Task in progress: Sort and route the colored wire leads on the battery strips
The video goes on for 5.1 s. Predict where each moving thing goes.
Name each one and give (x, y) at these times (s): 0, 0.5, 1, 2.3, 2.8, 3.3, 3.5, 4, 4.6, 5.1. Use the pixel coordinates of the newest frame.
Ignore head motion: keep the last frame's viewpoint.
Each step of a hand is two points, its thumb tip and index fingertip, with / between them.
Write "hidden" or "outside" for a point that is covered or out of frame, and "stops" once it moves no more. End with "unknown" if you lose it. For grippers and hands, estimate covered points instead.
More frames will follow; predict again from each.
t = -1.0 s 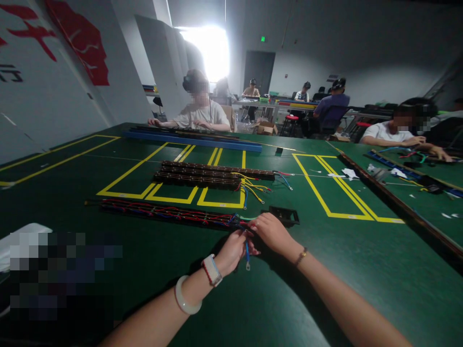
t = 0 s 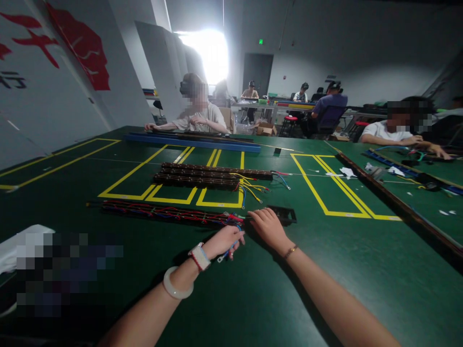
left hand: (245, 233)/(243, 243) (245, 233)/(238, 244) (248, 237)/(243, 241) (249, 237)/(243, 241) (249, 238)/(243, 241) (248, 236)/(245, 242) (248, 236)/(247, 241) (247, 236)/(248, 240) (253, 229)/(256, 227) (257, 233)/(259, 233)
right hand: (252, 222)/(248, 214) (255, 219)/(249, 214) (236, 216)/(234, 213) unknown

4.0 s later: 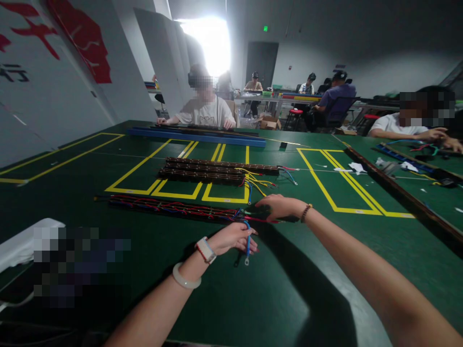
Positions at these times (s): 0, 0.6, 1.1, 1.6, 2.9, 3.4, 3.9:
left hand: (255, 232)/(256, 235) (261, 225)/(263, 223) (264, 229)/(266, 229) (267, 225)/(270, 227) (258, 227)/(259, 235) (259, 228)/(263, 237) (255, 230)/(260, 229)
right hand: (268, 221)/(256, 207) (264, 227)/(259, 222) (262, 230)/(265, 227) (257, 244)/(266, 232) (260, 216)/(255, 213) (261, 232)/(256, 229) (232, 214)/(234, 217)

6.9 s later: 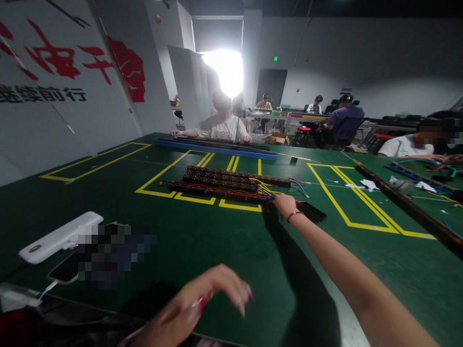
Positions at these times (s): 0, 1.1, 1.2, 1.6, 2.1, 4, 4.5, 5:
black battery strip with red and blue wires: (221, 194) (227, 194) (227, 194) (230, 195) (263, 209) (371, 225) (379, 214) (415, 242)
bundle of brown battery strips: (226, 179) (226, 179) (226, 179) (229, 180) (272, 198) (375, 209) (386, 200) (401, 215)
left hand: (214, 299)/(236, 312) (219, 198)/(220, 185) (217, 198)/(219, 188) (219, 199)/(219, 193) (252, 211)/(258, 194) unknown
right hand: (272, 203)/(278, 204) (228, 181)/(230, 176) (229, 181)/(230, 178) (231, 183)/(233, 181) (268, 196)/(270, 195) (347, 209)/(334, 204) (364, 213)/(349, 209) (398, 224)/(413, 226)

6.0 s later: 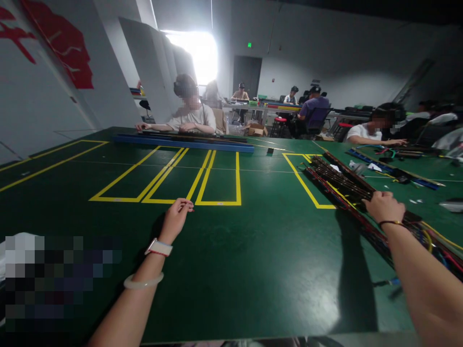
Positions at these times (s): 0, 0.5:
brown battery strip with yellow leads: (347, 181) (276, 172)
right hand: (365, 199)/(377, 199) (293, 182)/(300, 176)

